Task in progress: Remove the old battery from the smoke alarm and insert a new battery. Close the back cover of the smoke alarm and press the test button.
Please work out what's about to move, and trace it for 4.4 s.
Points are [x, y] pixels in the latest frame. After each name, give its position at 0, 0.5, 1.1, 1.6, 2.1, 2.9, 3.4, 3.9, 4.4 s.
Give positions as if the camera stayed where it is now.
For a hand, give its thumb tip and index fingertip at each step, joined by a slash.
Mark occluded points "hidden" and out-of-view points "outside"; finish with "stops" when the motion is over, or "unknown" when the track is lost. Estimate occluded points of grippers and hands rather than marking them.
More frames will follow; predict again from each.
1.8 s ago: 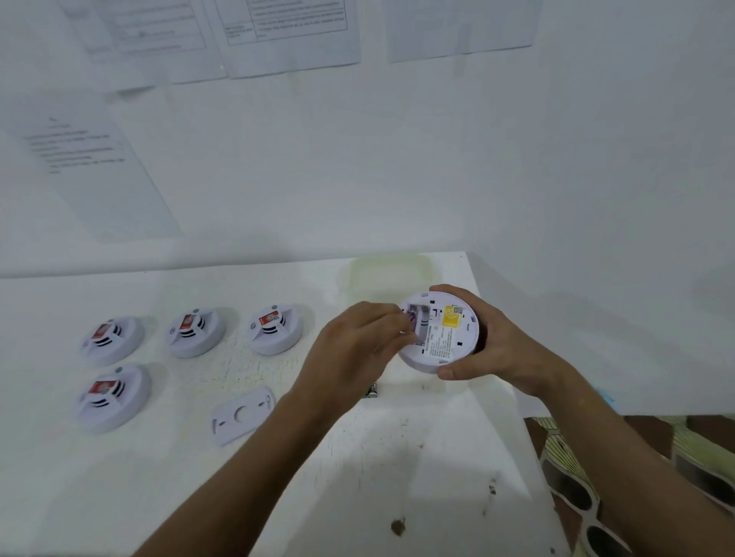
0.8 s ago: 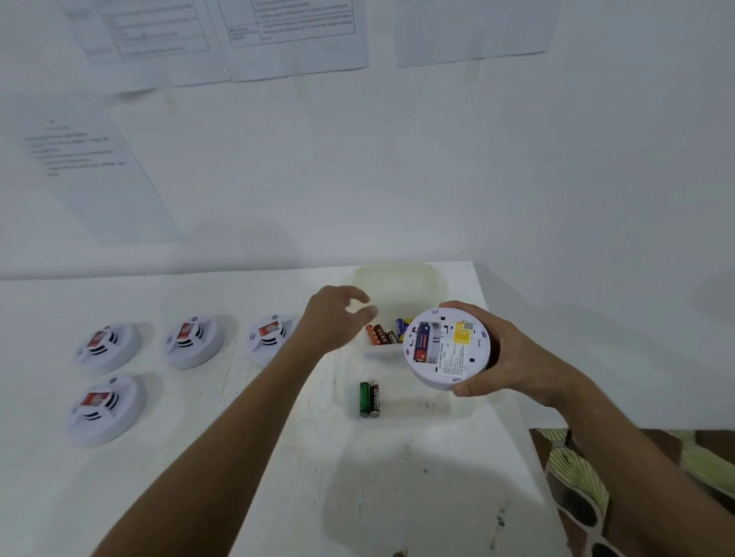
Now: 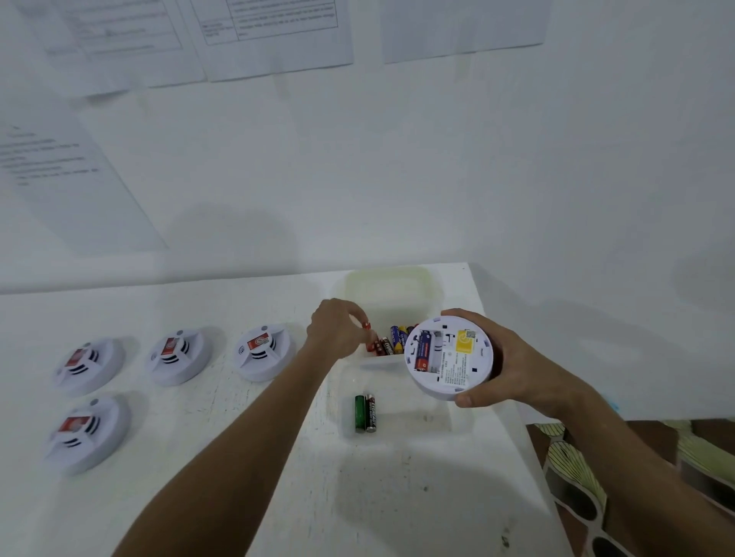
white round smoke alarm: [450, 355] [422, 370] [327, 401] [257, 417] [283, 419] [229, 433] [170, 433] [147, 435] [165, 424]
white plastic back cover plate: [205, 484] [205, 484] [205, 484] [213, 469] [218, 459] [187, 451] [116, 448] [75, 450] [100, 437]
dark blue and red battery: [424, 350] [392, 372] [297, 406] [227, 427] [253, 425] hidden hidden hidden hidden
orange-red battery: [369, 336] [399, 348] [305, 406] [231, 427] [254, 431] hidden hidden hidden hidden
left hand: [377, 337]/[368, 329] [403, 338]/[399, 320] [310, 454]/[314, 365] [234, 473]/[232, 394] [230, 476]/[213, 423] [215, 472]/[210, 397] [144, 471]/[166, 394] [112, 469]/[149, 388] [133, 454]/[166, 380]
right hand: [460, 407]/[438, 327] [432, 426]/[407, 338] [347, 461]/[309, 363] [281, 471]/[242, 379] [310, 473]/[266, 389] [242, 495]/[218, 383] [179, 496]/[174, 381] [152, 493]/[165, 380] [176, 476]/[172, 379]

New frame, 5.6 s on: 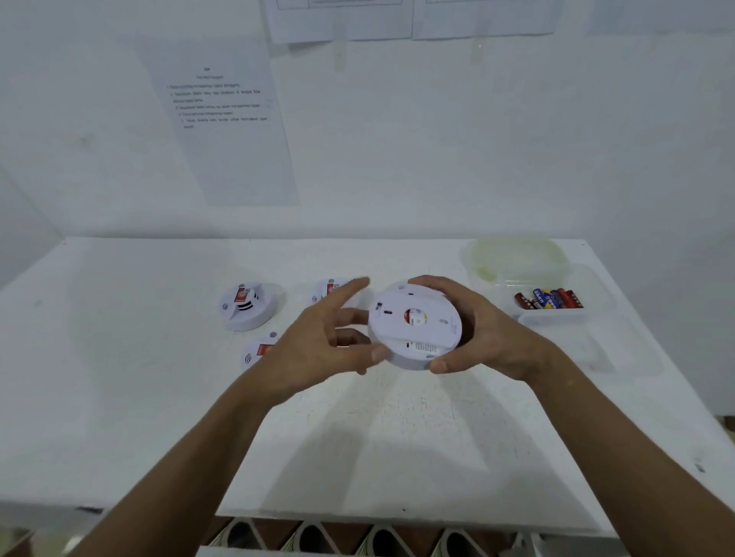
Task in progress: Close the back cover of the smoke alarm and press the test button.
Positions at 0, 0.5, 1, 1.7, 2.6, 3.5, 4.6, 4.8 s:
white round smoke alarm: [415, 325] [411, 329] [419, 326] [403, 342] [396, 347] [393, 345] stops
left hand: [382, 358]/[374, 282] [400, 353]/[405, 301] [398, 376]/[396, 295] [380, 384]/[390, 304] [376, 386]/[384, 306] [375, 381]/[381, 301] stops
right hand: [432, 371]/[404, 293] [408, 379]/[402, 288] [421, 381]/[409, 289] [413, 404]/[400, 301] [405, 410]/[394, 302] [402, 405]/[391, 298] stops

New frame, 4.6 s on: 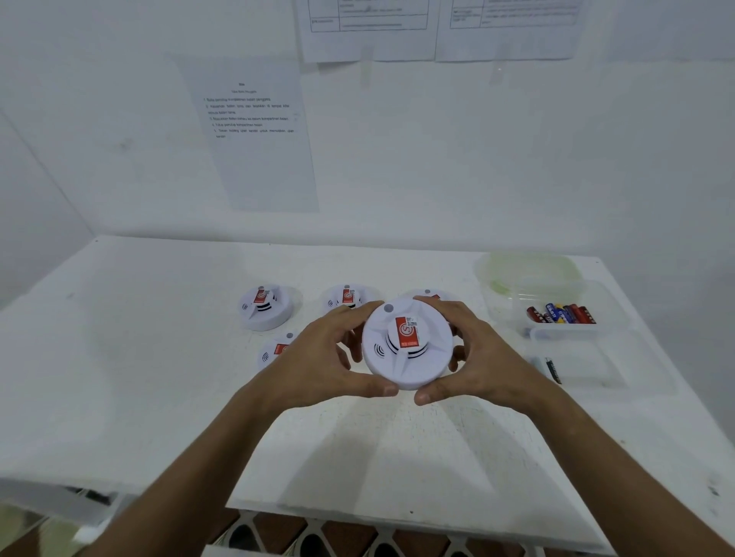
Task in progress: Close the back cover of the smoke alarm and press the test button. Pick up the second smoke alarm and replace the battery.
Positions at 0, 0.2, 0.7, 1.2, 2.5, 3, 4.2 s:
white round smoke alarm: [408, 343] [405, 342] [404, 342] [396, 348] [389, 363] [397, 370] [397, 370]
white round smoke alarm: [277, 350] [277, 350] [277, 350] [277, 350] [277, 350] [277, 350] [470, 298]
left hand: [396, 382]/[397, 307] [394, 382]/[395, 306] [394, 381]/[395, 305] [386, 382]/[390, 312] [379, 390]/[381, 355] [288, 358]/[288, 322] [438, 360]/[430, 277]
right hand: [414, 402]/[408, 304] [413, 403]/[405, 304] [409, 398]/[407, 298] [400, 398]/[402, 312] [385, 401]/[399, 346] [324, 371]/[327, 326] [452, 355]/[446, 271]

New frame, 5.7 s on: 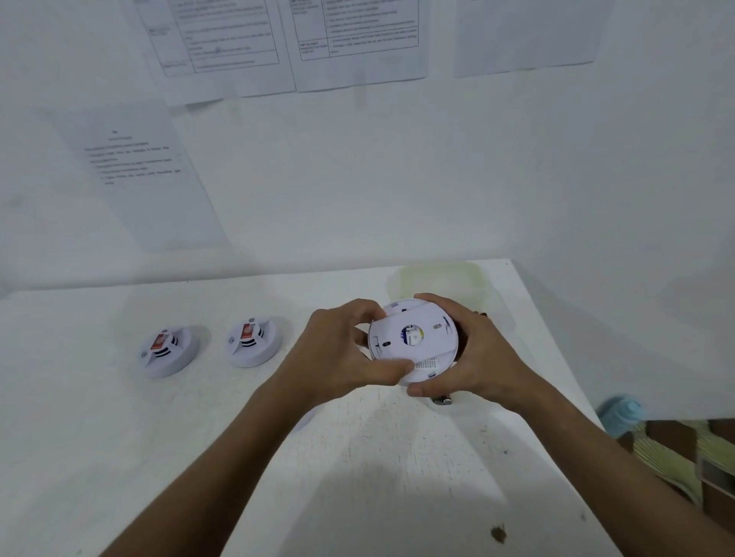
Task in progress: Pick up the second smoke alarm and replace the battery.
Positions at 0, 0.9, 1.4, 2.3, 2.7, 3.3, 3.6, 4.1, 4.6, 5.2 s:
white round smoke alarm: [413, 341] [456, 344] [452, 360] [440, 377] [434, 374] [436, 364] [459, 358] [536, 343] [551, 356] [531, 364]
white plastic back cover plate: [411, 335] [360, 369] [378, 418] stops
green battery: hidden [428, 344] [424, 360] [412, 373] [407, 372] [408, 362] [433, 350] [457, 329] [459, 386] [471, 389]
blue and yellow battery: hidden [442, 345] [437, 361] [424, 377] [420, 374] [419, 363] [446, 356] [529, 337] [544, 350] [525, 359]
left hand: [410, 365]/[393, 323] [363, 398]/[344, 364] [372, 446]/[359, 422] [411, 390]/[424, 334] [412, 398]/[416, 355] [405, 372]/[420, 333] [440, 365]/[434, 337] [437, 328]/[438, 320] [455, 363]/[454, 359] [455, 336]/[470, 327]
right hand: [413, 390]/[412, 306] [459, 403]/[450, 314] [458, 419]/[446, 325] [443, 432]/[425, 337] [438, 424]/[420, 333] [438, 413]/[420, 334] [459, 408]/[445, 326] [527, 394]/[526, 312] [542, 407]/[539, 326] [526, 417]/[514, 332]

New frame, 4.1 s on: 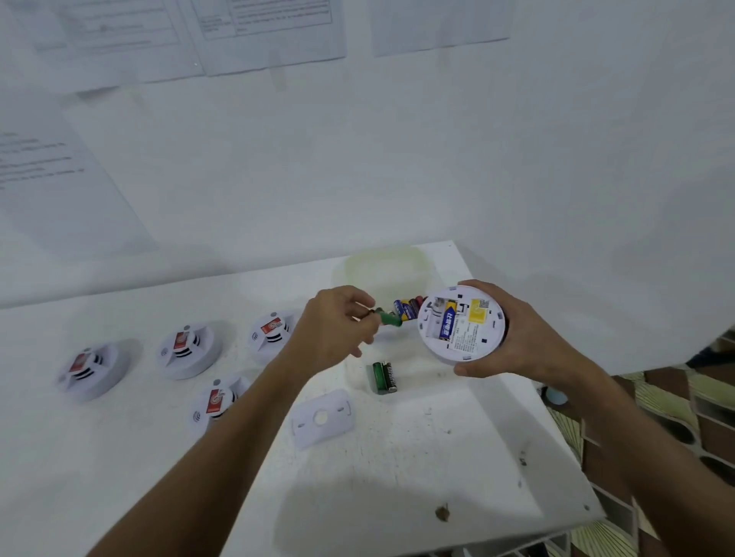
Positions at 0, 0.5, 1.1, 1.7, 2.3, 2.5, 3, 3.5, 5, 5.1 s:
white round smoke alarm: [462, 324] [477, 335] [458, 345] [429, 346] [435, 339] [444, 336] [474, 335] [470, 337] [432, 318] [424, 319]
green battery: [388, 318] [399, 373] [413, 376] stops
blue and yellow battery: [448, 320] [462, 332] [444, 341] [414, 345] [413, 341] [423, 342] [398, 328] [401, 373] stops
dark red battery: hidden [385, 316] [385, 316] [385, 316] [385, 316] [385, 316] [385, 316] [385, 316] [394, 278] [397, 284]
left hand: [372, 318]/[373, 310] [397, 351]/[397, 347] [389, 325]/[404, 314] [413, 360]/[414, 325] [407, 320]/[396, 320] [424, 322]/[417, 314] [395, 310]/[388, 309] [407, 344]/[396, 343] [395, 269]/[392, 263] [394, 274]/[392, 261]
right hand: [459, 375]/[454, 294] [474, 386]/[468, 306] [459, 398]/[445, 315] [430, 399]/[413, 309] [435, 389]/[419, 306] [445, 388]/[432, 307] [472, 388]/[465, 306] [471, 387]/[459, 308] [434, 367]/[422, 290] [425, 369]/[412, 290]

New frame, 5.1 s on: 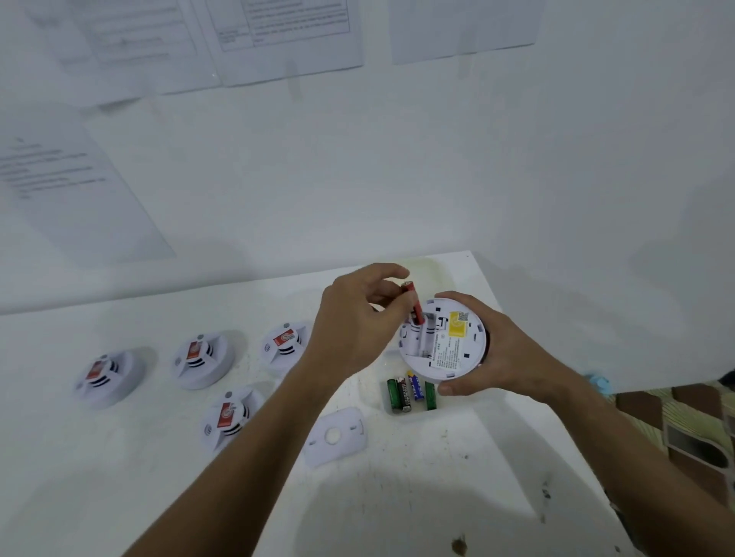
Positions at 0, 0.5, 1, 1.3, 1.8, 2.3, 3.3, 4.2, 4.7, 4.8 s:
white round smoke alarm: [442, 339] [428, 342] [428, 347] [460, 337] [487, 342] [485, 345] [460, 338] [390, 354] [375, 368] [383, 365]
dark red battery: [415, 303] [396, 337] [400, 340] [434, 331] [462, 333] [460, 335] [433, 330] [356, 356] [342, 374] [348, 368]
blue and yellow battery: hidden hidden hidden hidden hidden hidden [386, 297] [372, 350] [359, 367] [366, 363]
left hand: [411, 293]/[409, 280] [401, 358]/[397, 351] [406, 362]/[388, 309] [394, 299]/[368, 276] [410, 343]/[372, 291] [404, 340]/[380, 284] [389, 290]/[387, 264] [374, 410]/[379, 319] [359, 414]/[360, 335] [349, 413]/[335, 318]
right hand: [442, 392]/[429, 308] [426, 398]/[417, 310] [431, 399]/[416, 314] [459, 387]/[448, 309] [486, 389]/[476, 315] [481, 390]/[474, 318] [460, 390]/[449, 307] [395, 412]/[372, 318] [381, 422]/[359, 331] [388, 424]/[366, 333]

